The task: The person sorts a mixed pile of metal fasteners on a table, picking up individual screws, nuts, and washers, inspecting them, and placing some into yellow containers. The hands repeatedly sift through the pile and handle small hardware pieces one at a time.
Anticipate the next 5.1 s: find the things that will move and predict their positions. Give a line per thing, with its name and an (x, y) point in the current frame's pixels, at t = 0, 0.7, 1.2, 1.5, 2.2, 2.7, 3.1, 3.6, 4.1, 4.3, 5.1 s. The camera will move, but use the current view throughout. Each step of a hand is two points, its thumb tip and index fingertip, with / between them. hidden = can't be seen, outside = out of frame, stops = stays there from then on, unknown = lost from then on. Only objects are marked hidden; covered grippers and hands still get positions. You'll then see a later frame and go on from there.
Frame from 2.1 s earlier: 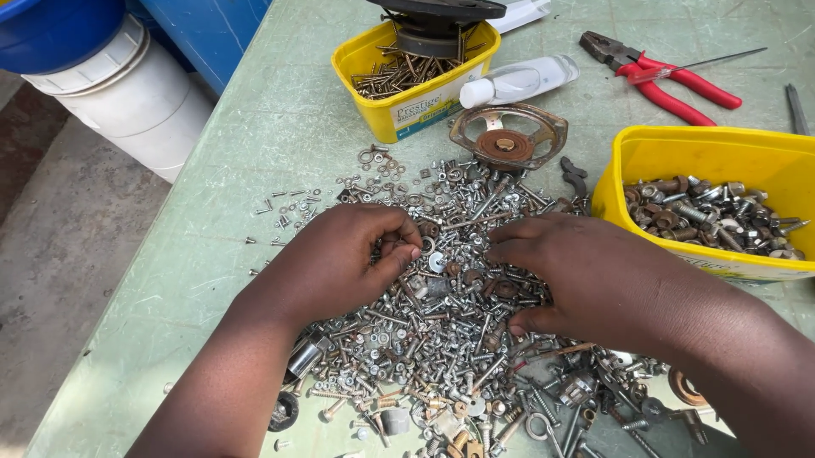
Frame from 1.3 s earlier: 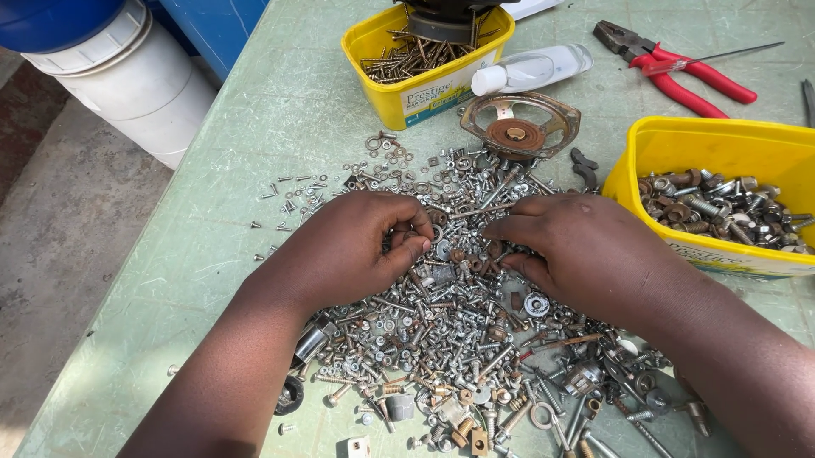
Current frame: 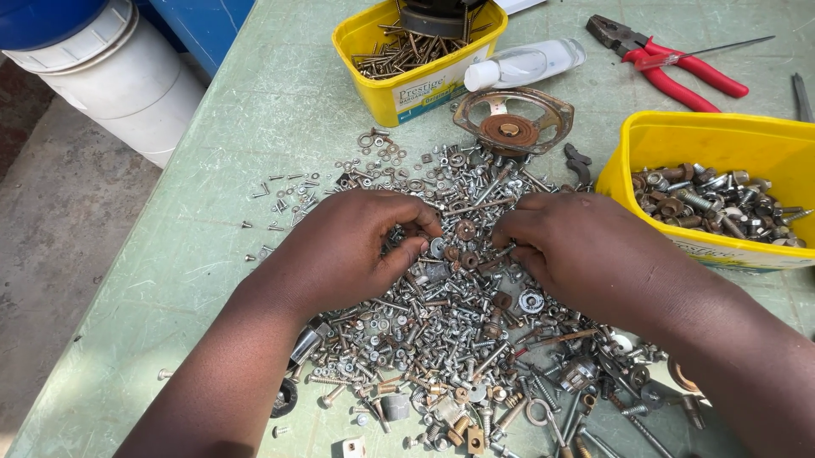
short rusty bolt: hidden (440, 251) (442, 254) (444, 256) (447, 256) (449, 256) (448, 261) (450, 261) (448, 263) (449, 264) (473, 257)
small silver nut: hidden hidden hidden hidden hidden hidden hidden hidden hidden (499, 302) (488, 239)
left hand: (425, 245)/(434, 235) (434, 256)/(449, 252) (433, 257)/(450, 252) (433, 260)/(444, 253) (436, 262)/(446, 255) (436, 262)/(444, 254) (429, 265)/(441, 259) (431, 265)/(444, 262) (433, 266)/(445, 265) (434, 267)/(445, 265) (462, 272)/(463, 262)
right hand: (512, 252)/(496, 249) (561, 319)/(578, 274) (533, 325)/(535, 314) (570, 335)/(588, 319) (529, 309)/(499, 298) (518, 307)/(528, 301) (523, 281)/(531, 287) (520, 304)/(511, 305) (513, 322)/(507, 306) (511, 308)/(510, 303) (491, 249)/(482, 231)

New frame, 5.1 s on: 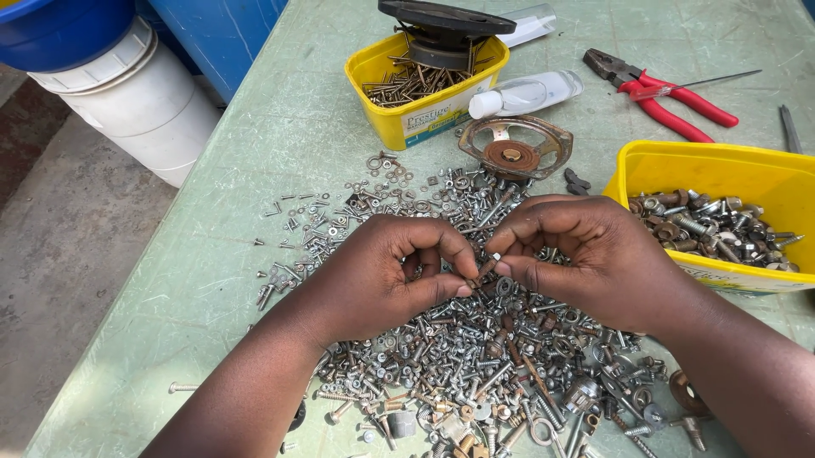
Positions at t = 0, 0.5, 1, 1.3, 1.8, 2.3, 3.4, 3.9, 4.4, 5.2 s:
short rusty bolt: (481, 274) (477, 273) (479, 281) (475, 291) (483, 248) (495, 254) (504, 251) (509, 256) (502, 242) (498, 248)
small silver nut: (495, 257) (491, 258) (495, 267) (497, 260) (500, 247) (510, 250) hidden hidden hidden hidden
left hand: (471, 288)/(472, 279) (468, 286)/(475, 273) (470, 296)/(472, 282) (471, 298)/(477, 282) (480, 269)/(494, 238) (483, 266)/(494, 248) (496, 268)/(505, 248) (494, 272)/(503, 254) (493, 256)/(503, 241) (493, 277)/(476, 275)
right hand: (498, 266)/(490, 250) (500, 265)/(485, 258) (497, 282)/(482, 269) (493, 288)/(496, 300) (496, 267)/(501, 237) (512, 265)/(503, 242) (526, 222)/(544, 277) (510, 226)/(557, 294) (513, 227)/(531, 273) (504, 251)/(532, 299)

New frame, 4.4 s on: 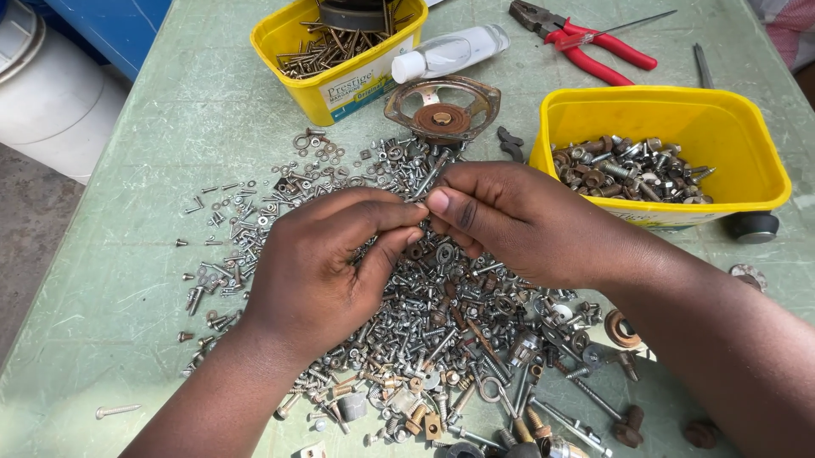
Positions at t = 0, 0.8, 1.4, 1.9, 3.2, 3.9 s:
short rusty bolt: (423, 216) (419, 223) (417, 227) (434, 242) (455, 277) (451, 279)
left hand: (415, 232)/(424, 215) (420, 254)/(403, 254) (417, 233)/(396, 270) (433, 262)/(419, 267) (473, 311)/(451, 297) (470, 298)/(442, 293)
right hand: (431, 199)/(458, 245) (423, 225)/(461, 271) (428, 229)/(425, 234) (436, 231)/(477, 273) (505, 287)/(502, 283) (502, 284)/(507, 288)

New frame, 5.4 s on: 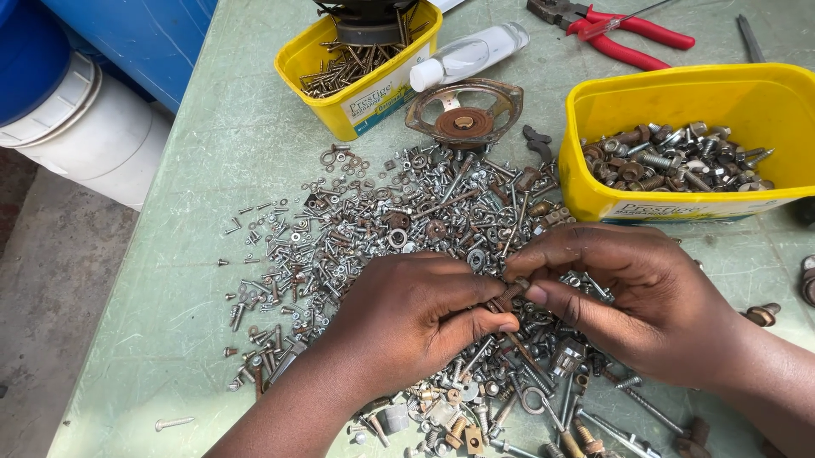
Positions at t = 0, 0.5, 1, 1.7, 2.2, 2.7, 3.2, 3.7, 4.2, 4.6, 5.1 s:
short rusty bolt: (507, 296) (504, 298) (497, 292) (502, 310) (486, 287) (495, 276) (492, 278) (473, 283) (395, 248) (405, 235) (416, 241)
small rusty nut: (522, 285) (517, 291) (512, 283) hidden hidden (504, 275) (502, 277) (483, 284) (408, 252) hidden hidden
left hand: (514, 323)/(508, 305) (513, 327)/(502, 309) (508, 318)/(495, 297) (517, 338)/(495, 325) (507, 309)/(454, 307) (485, 279)/(450, 295) (487, 284)/(456, 294) (465, 295)/(461, 288) (391, 258)/(402, 258) (398, 240)/(406, 221) (407, 247)/(404, 246)
right hand: (535, 292)/(510, 267) (536, 293)/(508, 253) (526, 287)/(510, 282) (525, 301)/(525, 311) (515, 287)/(546, 307) (509, 287)/(504, 279) (509, 287)/(499, 273) (489, 301)/(486, 282) (413, 257)/(421, 251) (425, 229)/(441, 255) (422, 238)/(426, 247)

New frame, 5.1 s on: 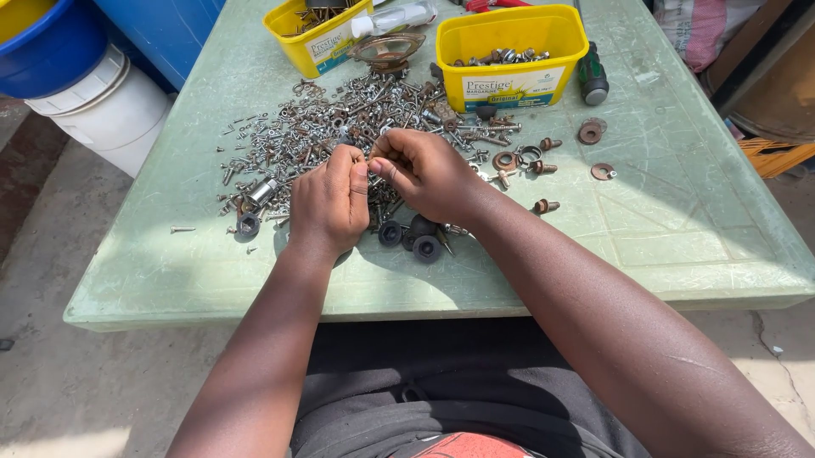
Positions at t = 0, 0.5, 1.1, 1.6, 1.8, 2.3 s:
left hand: (359, 164)/(359, 170) (355, 165)/(351, 175) (352, 167)/(352, 174) (359, 169)/(355, 175) (358, 168)/(353, 166) (358, 180)/(368, 171)
right hand: (370, 159)/(375, 169) (367, 171)/(363, 161) (363, 179)/(364, 168) (371, 165)/(368, 176) (372, 153)/(367, 154) (368, 163)/(375, 167)

